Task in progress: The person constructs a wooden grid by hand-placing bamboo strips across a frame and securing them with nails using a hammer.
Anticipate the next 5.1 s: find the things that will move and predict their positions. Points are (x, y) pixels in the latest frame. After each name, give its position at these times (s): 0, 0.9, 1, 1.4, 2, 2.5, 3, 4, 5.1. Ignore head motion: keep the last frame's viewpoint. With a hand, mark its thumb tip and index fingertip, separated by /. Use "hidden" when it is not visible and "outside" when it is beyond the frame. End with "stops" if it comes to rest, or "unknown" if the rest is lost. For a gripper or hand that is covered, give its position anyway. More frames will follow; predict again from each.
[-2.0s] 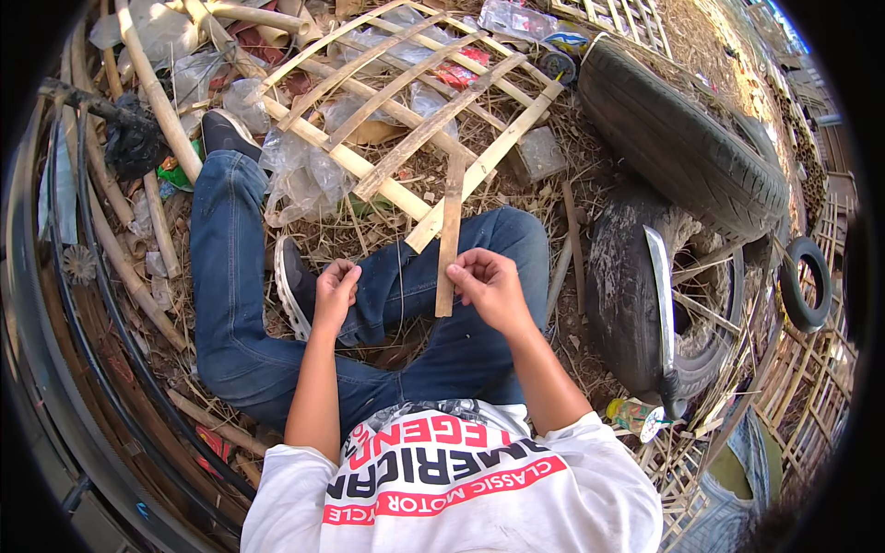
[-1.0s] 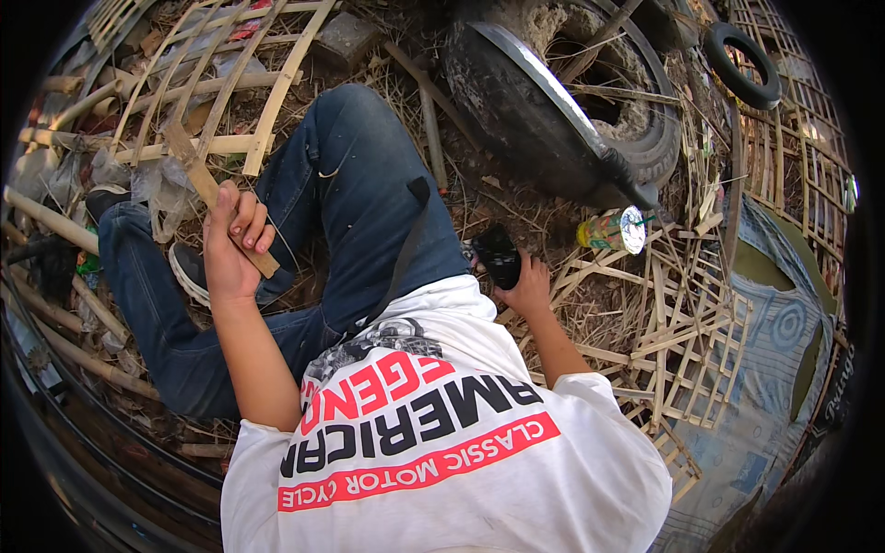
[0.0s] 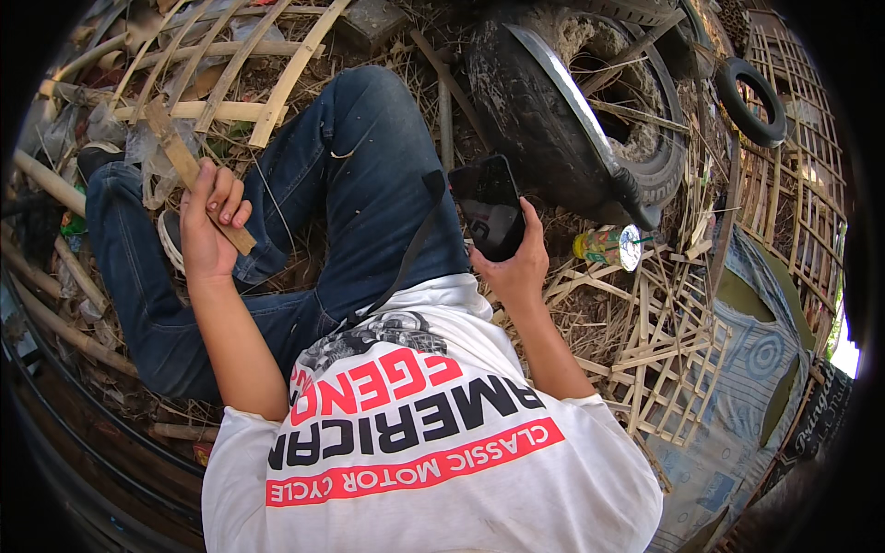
short bamboo strip: (198, 180) (201, 180) (201, 180) (203, 180) (223, 144) (229, 144) (232, 137) (233, 117) (291, 92)
black smartphone: (488, 207) (476, 202) (475, 201) (483, 204) (527, 290) (520, 281) hidden hidden hidden
right hand: (477, 248)/(525, 198) (466, 250)/(522, 189) (463, 251)/(523, 189) (471, 254)/(528, 192) (520, 320)/(548, 289) (514, 285)/(531, 258) (309, 203)/(284, 147) (271, 207)/(252, 165) (284, 228)/(267, 185)

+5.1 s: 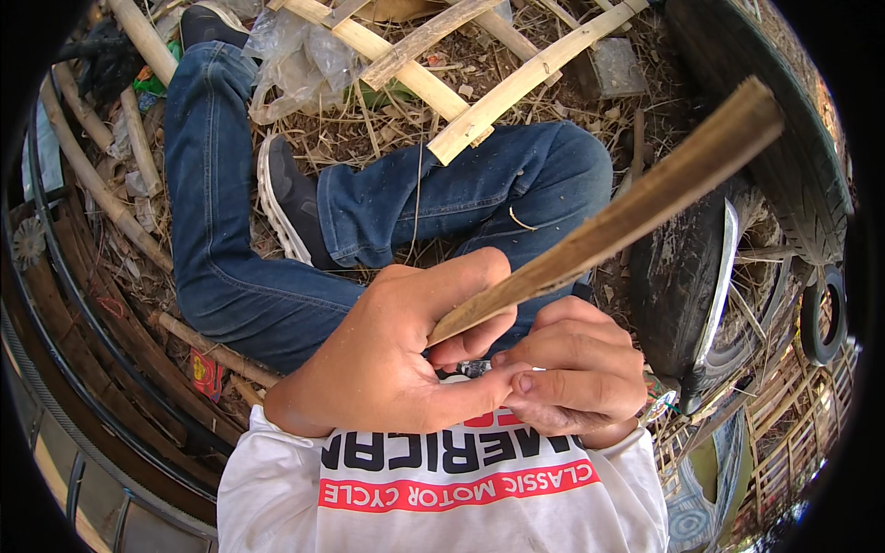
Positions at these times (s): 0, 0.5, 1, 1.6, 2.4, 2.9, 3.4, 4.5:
short bamboo strip: (581, 246) (595, 263) (597, 265) (534, 239) (462, 177) (504, 151) (517, 63) (473, 70)
left hand: (509, 384)/(464, 348) (514, 386)/(474, 351) (517, 394)/(476, 354) (523, 384)/(512, 332) (529, 301)/(484, 236) (526, 226)/(521, 183) (428, 163)/(422, 143) (403, 172)/(416, 154)
right hand: (492, 411)/(507, 378) (491, 413)/(520, 388) (493, 417)/(523, 397) (490, 407)/(511, 378) (470, 344)/(508, 270) (512, 248)/(496, 249) (506, 124)/(490, 124) (473, 127)/(459, 128)

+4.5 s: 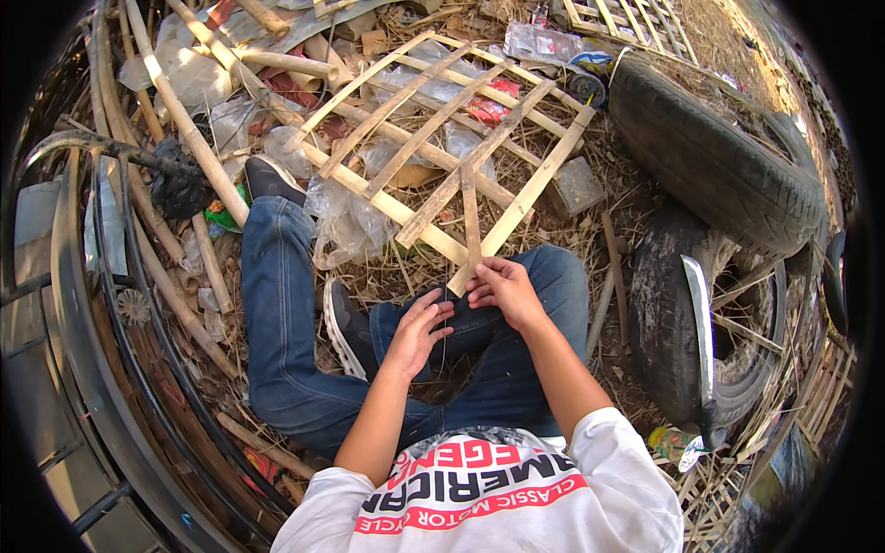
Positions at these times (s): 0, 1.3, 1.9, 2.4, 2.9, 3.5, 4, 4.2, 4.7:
short bamboo strip: (472, 221) (473, 220) (533, 210) (521, 207) (477, 214) (479, 204) stops
bamboo lattice grid: (440, 127) (437, 131) (446, 126) (451, 103) (449, 119) stops
left hand: (433, 305)/(441, 291) (459, 288)/(462, 275) (437, 265)/(454, 253) (403, 224)/(431, 209) (449, 255)/(462, 247) (462, 248)/(474, 241) stops
right hand: (478, 265)/(469, 267) (473, 264)/(478, 261) (521, 252)/(521, 251) (503, 261)/(507, 254) (479, 259)/(476, 249) (487, 254)/(485, 242) (491, 254)/(490, 241) (492, 256)/(491, 240) (506, 253)/(496, 233)

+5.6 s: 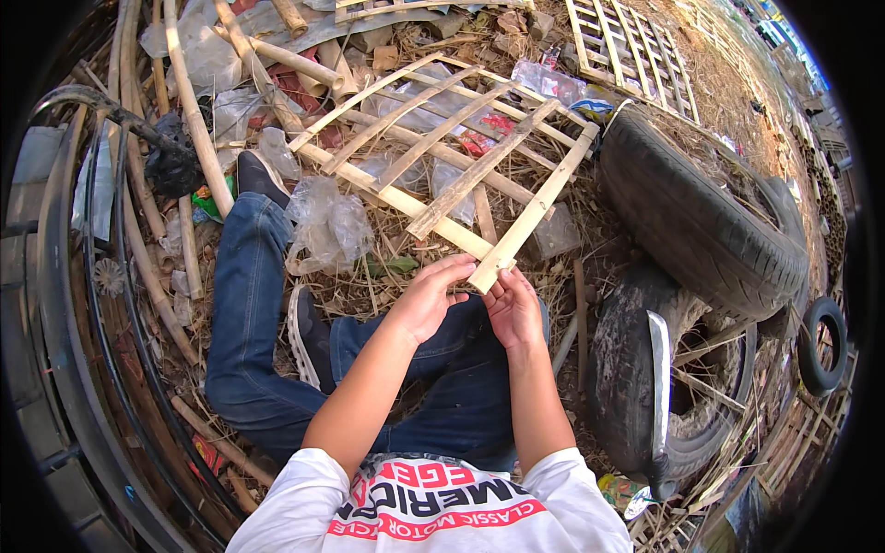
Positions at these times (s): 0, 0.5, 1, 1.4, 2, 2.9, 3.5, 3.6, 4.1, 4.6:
short bamboo strip: (487, 225) (523, 233) (514, 234) (517, 236) (521, 220) (626, 236) (553, 199) (544, 194) (522, 206) (526, 209)
bamboo lattice grid: (442, 135) (474, 143) (468, 144) (470, 146) (475, 130) (522, 111) (467, 109) (461, 109) (468, 134) (480, 135)
left hand: (465, 266)/(475, 258) (531, 273)/(526, 271) (498, 194)/(474, 210) (508, 194)/(501, 199) (502, 174)/(501, 183) (596, 171)/(597, 171) (524, 157)/(527, 159) (517, 153)/(519, 156) (506, 156)/(504, 173) (499, 156)/(501, 175)
right hand: (504, 271)/(496, 259) (542, 270)/(533, 259) (532, 275)/(525, 265) (536, 278)/(527, 269) (544, 267)/(532, 257) (678, 311)/(657, 300) (596, 250)/(578, 237) (587, 242)/(569, 232) (551, 242)/(542, 238) (553, 252)/(562, 238)

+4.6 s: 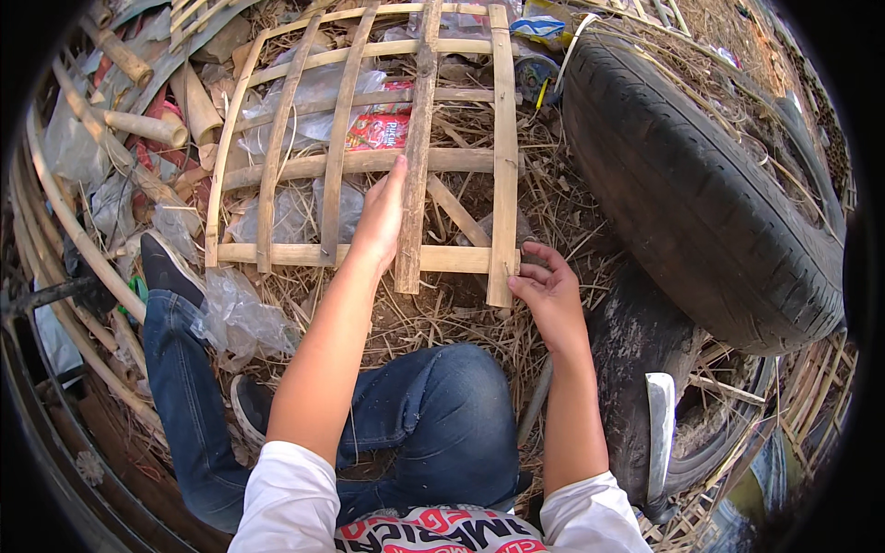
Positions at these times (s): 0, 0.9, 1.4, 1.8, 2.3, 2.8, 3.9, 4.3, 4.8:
bamboo lattice grid: (366, 131) (364, 136) (365, 146) (371, 149) (368, 157) (365, 161) (364, 166) stops
left hand: (400, 156)/(419, 173) (388, 172)/(405, 168) (387, 176)/(401, 172) (389, 172)/(406, 173) (393, 180)/(402, 172) (392, 179)/(400, 168) (384, 171)/(405, 165) (385, 168)/(410, 164) (384, 164)/(412, 162)
right hand: (510, 279)/(523, 246) (496, 294)/(545, 251) (497, 297)/(544, 257) (500, 303)/(542, 267) (502, 309)/(543, 272) (516, 306)/(547, 268) (538, 275)/(524, 263) (522, 281)/(521, 265) (515, 285)/(527, 261)

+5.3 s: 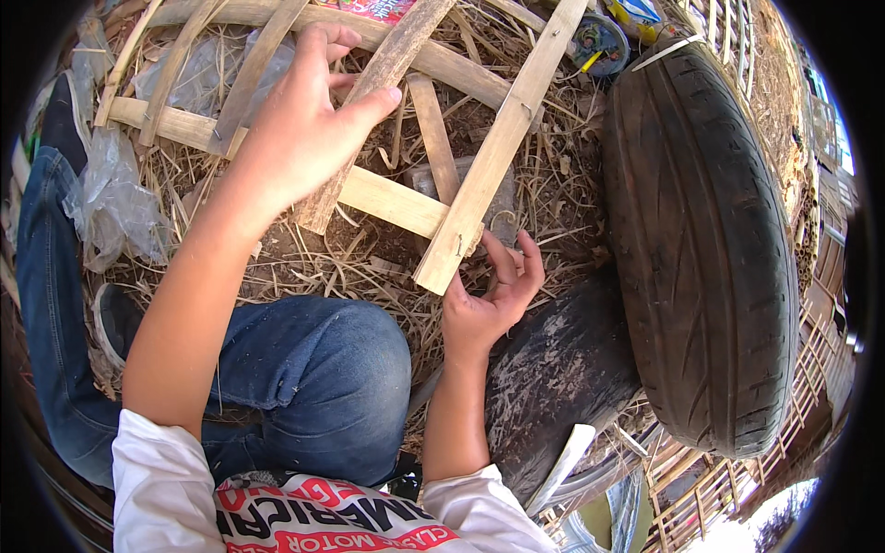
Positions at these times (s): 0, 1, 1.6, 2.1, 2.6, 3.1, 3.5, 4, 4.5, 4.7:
bamboo lattice grid: (329, 22) (337, 22) (340, 22) (334, 15) (329, 15) (330, 14) (331, 15) (334, 18) (354, 4) outside
left hand: (390, 86)/(368, 45) (398, 186)/(427, 131) outside/(389, 34) outside/(400, 19) outside/(407, 18) outside/(401, 15) outside/(404, 21) (377, 76)/(345, 59) (426, 277)/(456, 196) (425, 283)/(455, 194)
right hand: (443, 255)/(520, 235) (425, 248)/(520, 248) (430, 246)/(514, 251) (438, 244)/(512, 251) (438, 244)/(512, 253) (442, 241)/(515, 254) (440, 242)/(514, 254) (432, 239)/(508, 251) (434, 238)/(509, 245) (440, 236)/(510, 237)

